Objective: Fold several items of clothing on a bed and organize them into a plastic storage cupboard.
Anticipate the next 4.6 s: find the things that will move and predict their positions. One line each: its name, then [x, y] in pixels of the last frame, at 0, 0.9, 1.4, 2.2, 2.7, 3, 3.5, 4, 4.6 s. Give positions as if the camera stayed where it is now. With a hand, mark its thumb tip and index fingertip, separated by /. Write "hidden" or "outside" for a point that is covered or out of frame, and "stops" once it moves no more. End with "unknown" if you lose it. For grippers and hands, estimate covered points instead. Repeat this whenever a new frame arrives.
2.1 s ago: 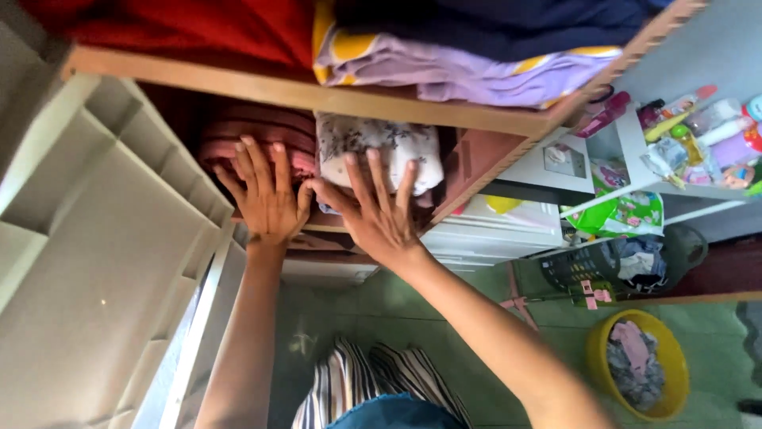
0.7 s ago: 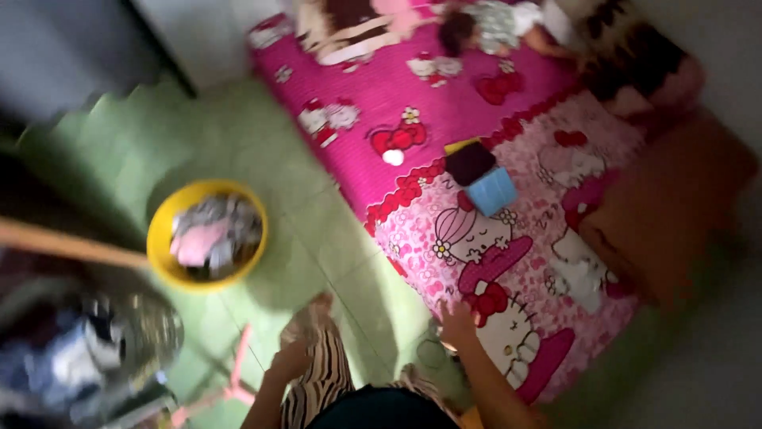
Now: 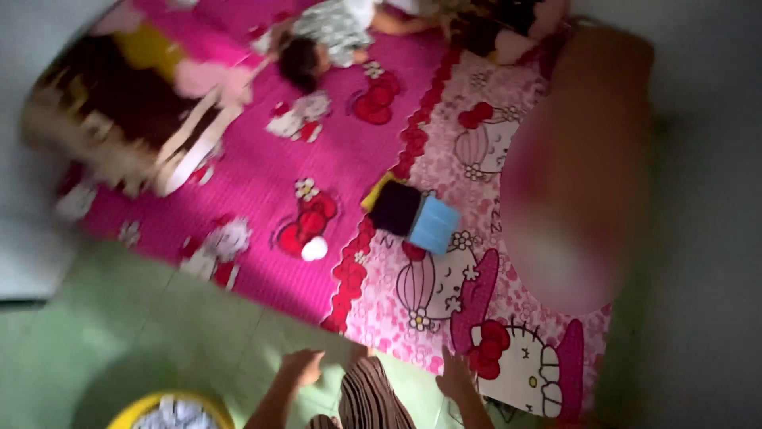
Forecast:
yellow folded garment: [376, 191] [376, 191] [376, 191] [376, 191] [376, 191] [376, 191] [377, 208] [366, 215] [422, 233]
black folded garment: [395, 207] [399, 196] [404, 183] [433, 200] [437, 209] [426, 232] [415, 206] stops
light blue and grey folded garments: [433, 225] [433, 225] [433, 225] [433, 225] [433, 260] [434, 285] hidden hidden hidden
left hand: [318, 361]/[321, 355] [385, 215]/[376, 211] [371, 187]/[379, 201] [425, 213]/[418, 210] [434, 228]/[427, 223] [405, 235]/[399, 240] [365, 222]/[361, 218] [350, 226]/[350, 210] [414, 201]/[413, 198]
right hand: [435, 371]/[441, 336] [397, 222]/[394, 206] [402, 212]/[405, 191] [427, 236]/[426, 223] [449, 237]/[454, 243] [431, 253]/[447, 261] [432, 233]/[438, 224] [376, 223]/[380, 203] [430, 251]/[442, 252]

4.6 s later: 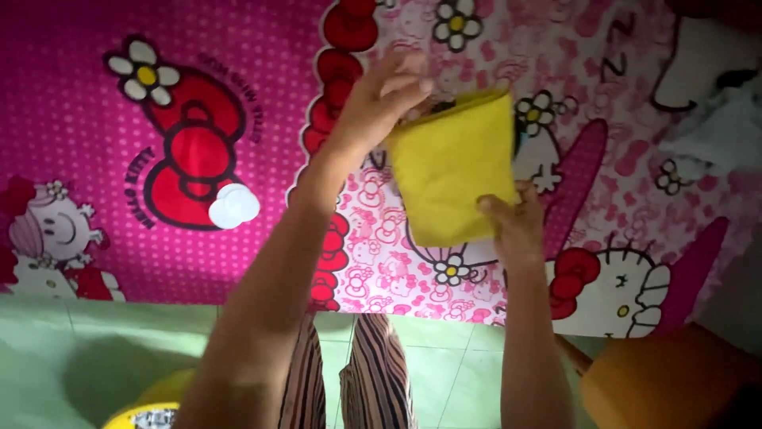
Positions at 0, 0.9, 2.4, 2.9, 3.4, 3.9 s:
yellow folded garment: [457, 169] [483, 165] outside outside outside hidden
black folded garment: [443, 107] hidden hidden outside outside hidden
light blue and grey folded garments: hidden [441, 126] outside outside hidden hidden
left hand: [430, 87]/[424, 69] [468, 173]/[434, 150] outside outside outside unknown
right hand: [477, 195]/[501, 185] [498, 176]/[518, 176] unknown

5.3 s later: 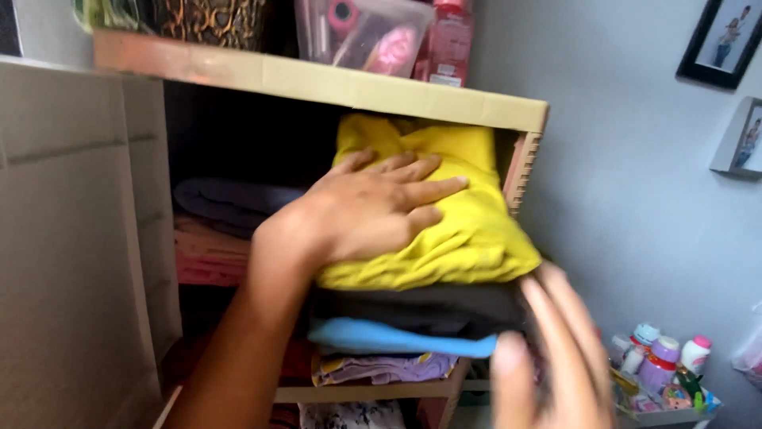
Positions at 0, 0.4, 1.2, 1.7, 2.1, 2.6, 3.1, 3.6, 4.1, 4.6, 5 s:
yellow folded garment: [435, 220] [443, 154] [445, 125] [460, 130] [441, 143] stops
black folded garment: [417, 307] [427, 215] [419, 157] [459, 157] [434, 176] stops
light blue and grey folded garments: [402, 338] [392, 278] [392, 218] [405, 226] [417, 235] stops
white floral folded garment: [351, 417] [351, 417] [351, 417] [351, 417] [351, 417] [351, 417] [351, 417] [351, 417] outside outside outside
left hand: [437, 210]/[465, 181] [421, 146]/[447, 145] [356, 133]/[330, 155] [458, 235]/[418, 139] [406, 357]/[353, 269] [342, 305]/[282, 239] [337, 305]/[274, 224] outside/[325, 382] outside [329, 401]/[321, 389] [316, 413]/[309, 397]
right hand: [487, 332]/[507, 304] [394, 262]/[399, 231] [418, 256]/[410, 155] [399, 249]/[429, 186] [375, 340]/[437, 274] [339, 336]/[369, 261] [348, 276]/[388, 209] outside/[371, 365] outside outside outside

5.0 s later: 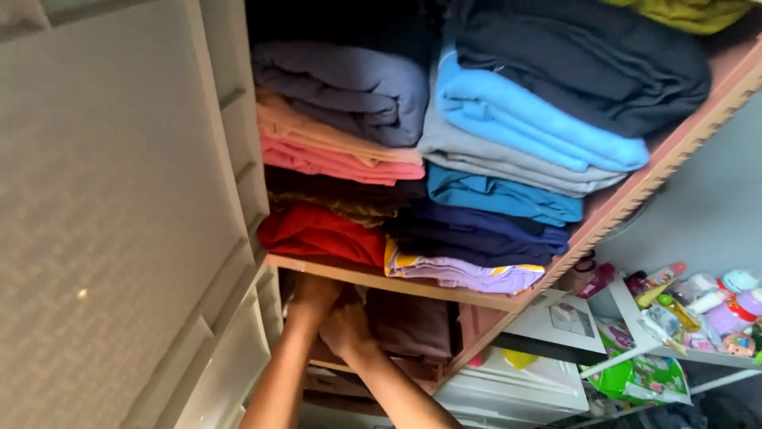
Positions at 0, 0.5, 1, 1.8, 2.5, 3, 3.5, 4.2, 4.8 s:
white floral folded garment: [321, 293] [310, 296] [298, 299] [328, 307] stops
white woven-pattern cupboard door: [113, 191] [113, 191] [113, 191] [113, 191] hidden hidden [441, 200] [385, 143] [449, 147]
left hand: [373, 276]/[368, 261] [358, 286]/[354, 271] [384, 298]/[360, 260] [387, 377]/[370, 299] unknown
right hand: [323, 306]/[324, 310] [328, 290]/[334, 281] [371, 302]/[381, 282] [361, 356]/[355, 319] [270, 249]/[239, 199] [265, 276]/[271, 221] [530, 209]/[556, 118] [606, 192]/[672, 119] [389, 272]/[419, 233]

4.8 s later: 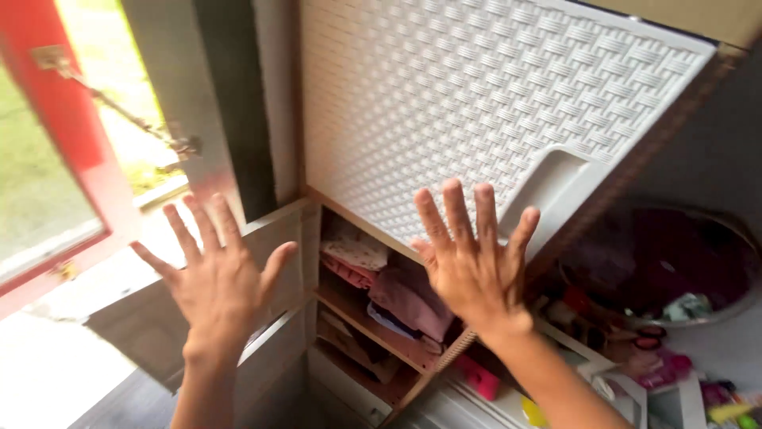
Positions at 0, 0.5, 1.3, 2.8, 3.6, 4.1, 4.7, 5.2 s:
white woven-pattern cupboard door: [196, 304] [346, 348] [365, 283] [386, 291] stops
white woven-pattern cupboard door: [272, 357] [272, 357] [272, 357] [276, 377] [368, 363] [370, 359] [348, 355] [348, 355]
left hand: [293, 244]/[218, 197] outside/[399, 328] [408, 376]/[411, 330] [291, 340]/[279, 323] [355, 354]/[355, 366] [352, 334]/[360, 370] [329, 342]/[344, 373] [314, 349]/[323, 374]
right hand: [405, 233]/[424, 195] [412, 255]/[404, 204] [452, 321]/[424, 277] [496, 308]/[405, 311] outside [414, 423]/outside [409, 412]/[403, 403] [413, 426]/[409, 414]

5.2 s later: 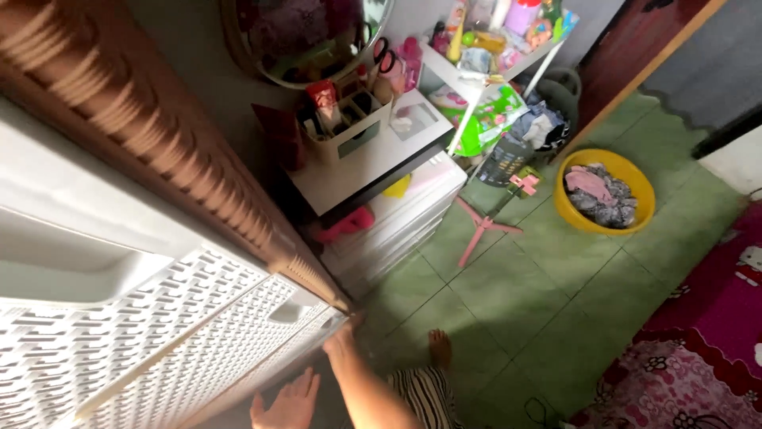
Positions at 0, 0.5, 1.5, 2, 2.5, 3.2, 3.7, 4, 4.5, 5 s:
left hand: [255, 391]/[287, 378] [341, 380]/[336, 353] [490, 299]/[499, 262] [612, 387]/[648, 375] [685, 385]/[729, 400] [741, 421]/outside outside outside outside outside
right hand: [366, 297]/[355, 296] [361, 306]/[368, 302] [530, 304]/[555, 285] [628, 422]/outside outside outside outside outside outside outside

